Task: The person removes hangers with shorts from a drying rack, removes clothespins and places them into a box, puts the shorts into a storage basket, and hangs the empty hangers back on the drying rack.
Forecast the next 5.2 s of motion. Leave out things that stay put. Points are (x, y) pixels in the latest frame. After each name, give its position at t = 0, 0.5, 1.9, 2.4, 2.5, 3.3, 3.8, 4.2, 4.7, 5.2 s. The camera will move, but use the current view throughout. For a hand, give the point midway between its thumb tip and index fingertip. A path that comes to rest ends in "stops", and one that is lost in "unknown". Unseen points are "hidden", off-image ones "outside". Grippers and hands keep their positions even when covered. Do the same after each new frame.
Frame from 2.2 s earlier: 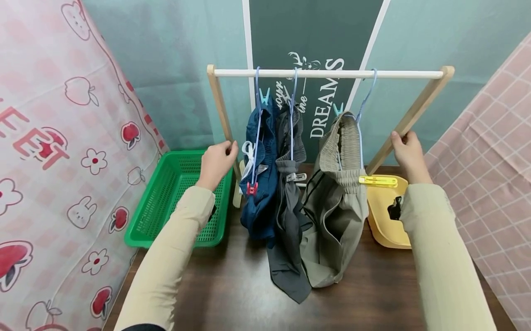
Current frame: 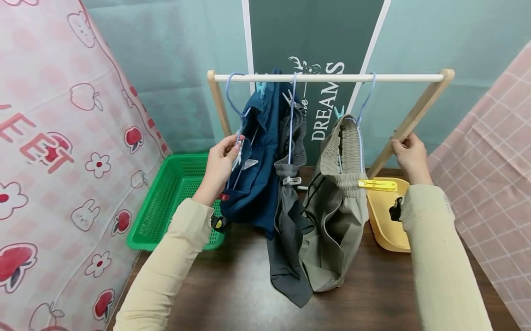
dark blue shorts: (256, 161) (241, 166) (206, 168) (180, 172) (176, 175) (157, 148) (156, 167) (164, 174) (176, 181) (187, 187)
light blue wire hanger: (241, 131) (218, 138) (125, 162) (96, 171) (94, 171) (96, 142) (113, 158) (122, 167) (143, 173) (158, 174)
light blue clothespin: (261, 89) (245, 92) (157, 110) (107, 115) (104, 116) (102, 90) (130, 111) (145, 123) (170, 134) (194, 146)
red clothespin: (225, 197) (196, 202) hidden (118, 238) (118, 239) (122, 215) (118, 226) (118, 231) hidden hidden
left hand: (246, 139) (216, 145) (125, 171) (93, 185) (93, 185) (104, 152) (115, 168) (119, 177) (140, 181) (153, 182)
right hand: (401, 132) (399, 132) (401, 131) (400, 132) (400, 132) (399, 131) (400, 132) (401, 130) (401, 130) (416, 133)

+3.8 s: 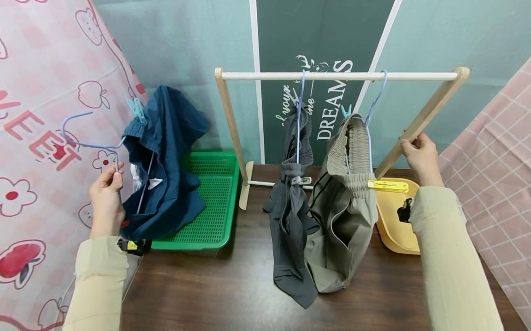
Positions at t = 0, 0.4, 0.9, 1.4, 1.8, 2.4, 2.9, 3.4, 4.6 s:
dark blue shorts: (163, 165) (170, 173) (182, 179) (192, 186) (194, 188) (197, 189) (198, 189) (198, 189) (189, 186)
light blue wire hanger: (120, 156) (129, 165) (149, 171) (164, 173) (167, 173) (171, 173) (173, 173) (172, 174) (154, 176)
light blue clothespin: (137, 109) (151, 121) (176, 132) (200, 144) (203, 145) (207, 147) (209, 148) (209, 148) (193, 146)
red clothespin: (124, 223) (124, 229) hidden hidden hidden hidden hidden hidden (113, 225)
left hand: (122, 166) (126, 175) (146, 179) (159, 180) (159, 180) (163, 180) (166, 181) (165, 181) (152, 179)
right hand: (409, 131) (410, 130) (411, 130) (426, 132) (459, 122) (417, 105) (318, 136) (264, 158) (244, 160)

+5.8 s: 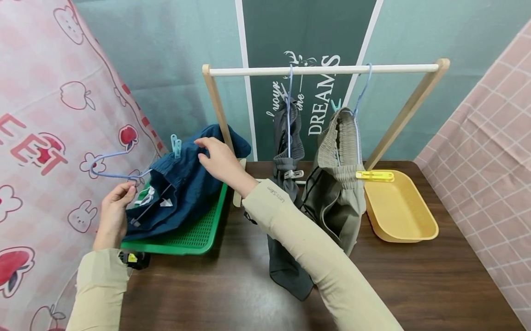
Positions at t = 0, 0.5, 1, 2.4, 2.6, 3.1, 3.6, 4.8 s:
dark blue shorts: (183, 186) (182, 192) (183, 192) (186, 192) (187, 192) (190, 185) (192, 189) (196, 189)
light blue wire hanger: (140, 183) (152, 186) (158, 191) (154, 185) (152, 182) (153, 180) (160, 179) (167, 181)
light blue clothespin: (176, 145) (187, 148) (189, 152) (203, 143) (205, 137) (225, 99) (330, 58) (417, 181)
left hand: (135, 185) (150, 190) (155, 196) (154, 187) (152, 185) (150, 184) (158, 183) (163, 185)
right hand: (199, 148) (197, 148) (192, 151) (208, 143) (211, 134) (228, 91) (343, 49) (431, 184)

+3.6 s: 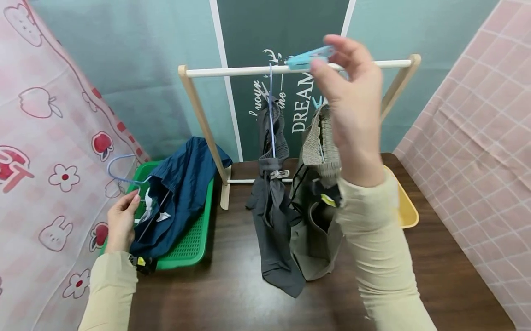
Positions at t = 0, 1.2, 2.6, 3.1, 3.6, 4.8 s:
light blue clothespin: (309, 58) (397, 173) (369, 210) stops
right hand: (322, 48) (410, 174) (381, 206) (404, 169) (410, 135) (272, 141)

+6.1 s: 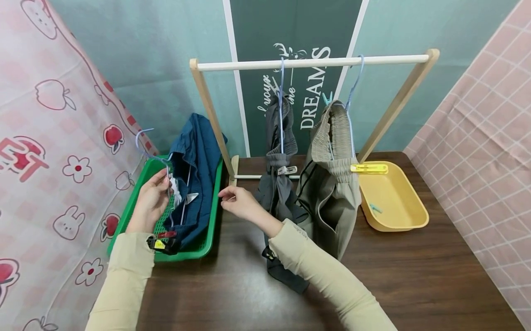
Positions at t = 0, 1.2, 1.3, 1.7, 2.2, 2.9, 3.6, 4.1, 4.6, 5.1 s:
dark blue shorts: (193, 179) (192, 179) (192, 179) (190, 179) (189, 189) stops
red clothespin: (167, 234) (192, 221) (193, 220) (198, 216) (203, 214) (200, 219) (199, 220) (199, 219) (203, 217) (203, 219)
left hand: (168, 171) (176, 165) (175, 164) (178, 164) (177, 166) stops
right hand: (224, 200) (200, 218) (198, 218) (194, 221) (202, 217) (205, 216) (205, 215) (205, 214) (212, 211) (212, 212)

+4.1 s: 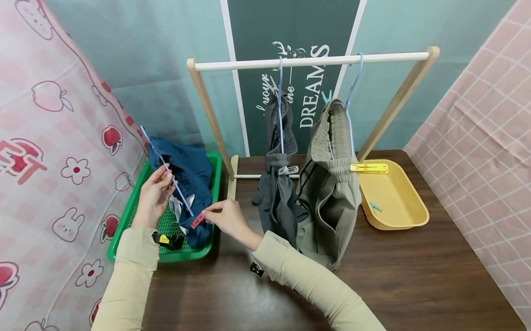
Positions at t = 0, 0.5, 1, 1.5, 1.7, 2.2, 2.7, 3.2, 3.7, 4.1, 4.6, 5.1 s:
light blue wire hanger: (169, 172) (171, 171) (172, 172) (171, 173) (169, 173) (167, 174) (170, 174) (168, 174) (170, 174) (168, 176) (162, 183) (164, 183)
red clothespin: (198, 220) (203, 217) (203, 219) (202, 220) (203, 218) (204, 215) (204, 218) (201, 220) (203, 220) (205, 217) (222, 192) (224, 181)
left hand: (172, 169) (174, 168) (175, 170) (174, 171) (173, 171) (171, 170) (176, 170) (172, 171) (175, 171) (173, 172) (165, 178) (168, 178)
right hand: (205, 215) (212, 212) (212, 212) (212, 212) (212, 211) (214, 208) (213, 209) (211, 212) (212, 212) (213, 211) (231, 185) (235, 174)

